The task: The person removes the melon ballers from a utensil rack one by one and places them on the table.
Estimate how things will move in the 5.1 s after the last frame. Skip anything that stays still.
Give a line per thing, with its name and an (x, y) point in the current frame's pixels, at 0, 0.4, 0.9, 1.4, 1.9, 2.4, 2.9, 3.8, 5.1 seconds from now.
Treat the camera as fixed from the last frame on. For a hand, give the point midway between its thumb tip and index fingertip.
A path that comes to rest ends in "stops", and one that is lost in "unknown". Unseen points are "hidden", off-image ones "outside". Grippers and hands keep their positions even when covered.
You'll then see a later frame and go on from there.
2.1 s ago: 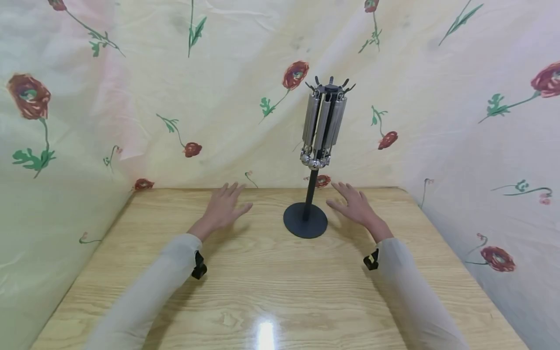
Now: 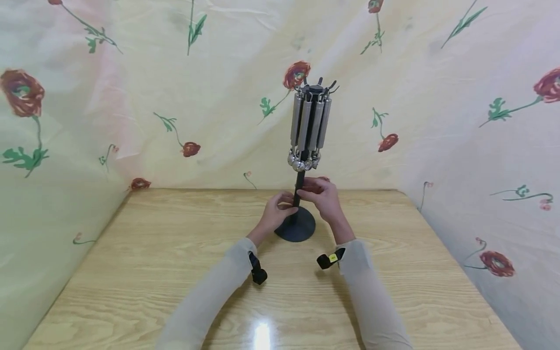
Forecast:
black utensil rack: (303, 165) (279, 165) (257, 162) (250, 162) (245, 163) stops
left hand: (305, 202) (285, 202) (264, 201) (256, 200) stops
right hand: (308, 185) (287, 184) (265, 183) (257, 182) (253, 182) (252, 183) (252, 183) (273, 132) (260, 120)

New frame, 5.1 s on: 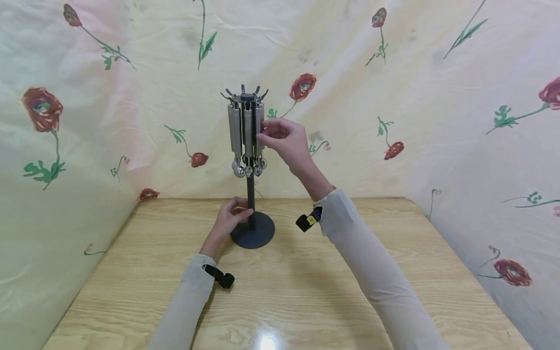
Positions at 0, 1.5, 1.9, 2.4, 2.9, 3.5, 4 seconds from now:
steel melon baller: (260, 138) (290, 157) (296, 184) (291, 206) (285, 215) (283, 220) (283, 221)
right hand: (268, 130) (299, 152) (305, 178) (300, 197) (294, 206) (292, 209) (290, 211)

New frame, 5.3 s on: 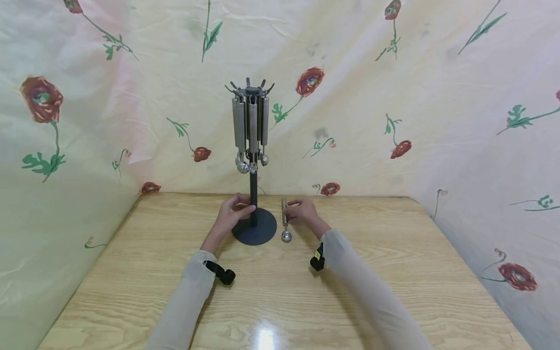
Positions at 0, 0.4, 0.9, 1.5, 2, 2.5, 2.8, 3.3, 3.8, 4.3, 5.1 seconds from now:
steel melon baller: (253, 135) (253, 135) (253, 135) (253, 136) (252, 137) (253, 136) (255, 133) (257, 140) (280, 174) (297, 199) (294, 214)
right hand: (295, 207) (293, 181) (280, 135) (265, 127) (263, 127) (263, 127) (264, 124) (267, 132) (290, 165) (307, 188) (304, 203)

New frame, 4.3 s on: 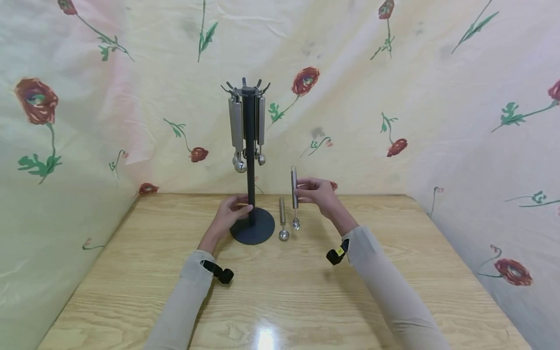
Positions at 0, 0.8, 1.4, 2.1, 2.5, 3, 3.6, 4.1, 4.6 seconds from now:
steel melon baller: (295, 198) (291, 213) (290, 217) stops
right hand: (304, 187) (301, 202) (299, 206) (298, 208) (298, 209) (301, 204) (289, 158) (277, 130) (270, 123)

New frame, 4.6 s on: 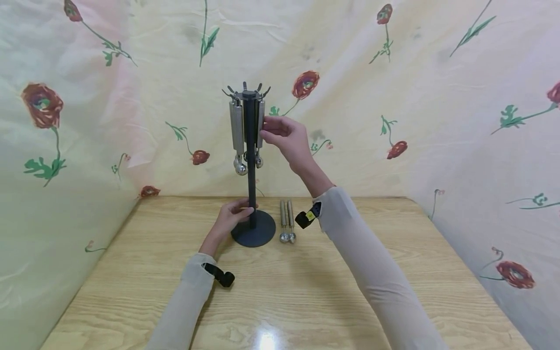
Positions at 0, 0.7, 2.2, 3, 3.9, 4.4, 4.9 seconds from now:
steel melon baller: (261, 132) (262, 135) (272, 128) (281, 158) (301, 203) (301, 213) (300, 217)
right hand: (270, 125) (270, 128) (279, 121) (290, 150) (310, 196) (310, 206) (308, 209)

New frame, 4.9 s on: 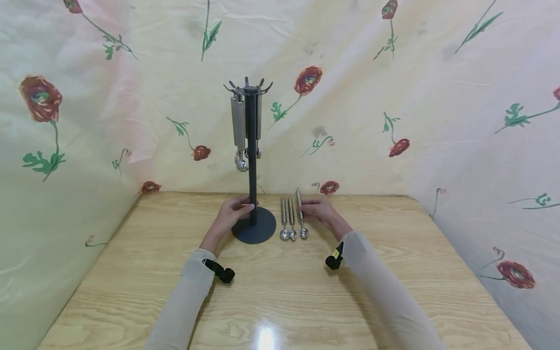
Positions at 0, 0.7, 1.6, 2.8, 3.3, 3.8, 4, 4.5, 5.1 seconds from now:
right hand: (309, 206) (307, 206) (307, 207) (308, 211) (309, 209) (306, 194) (298, 179) (271, 142) (259, 129)

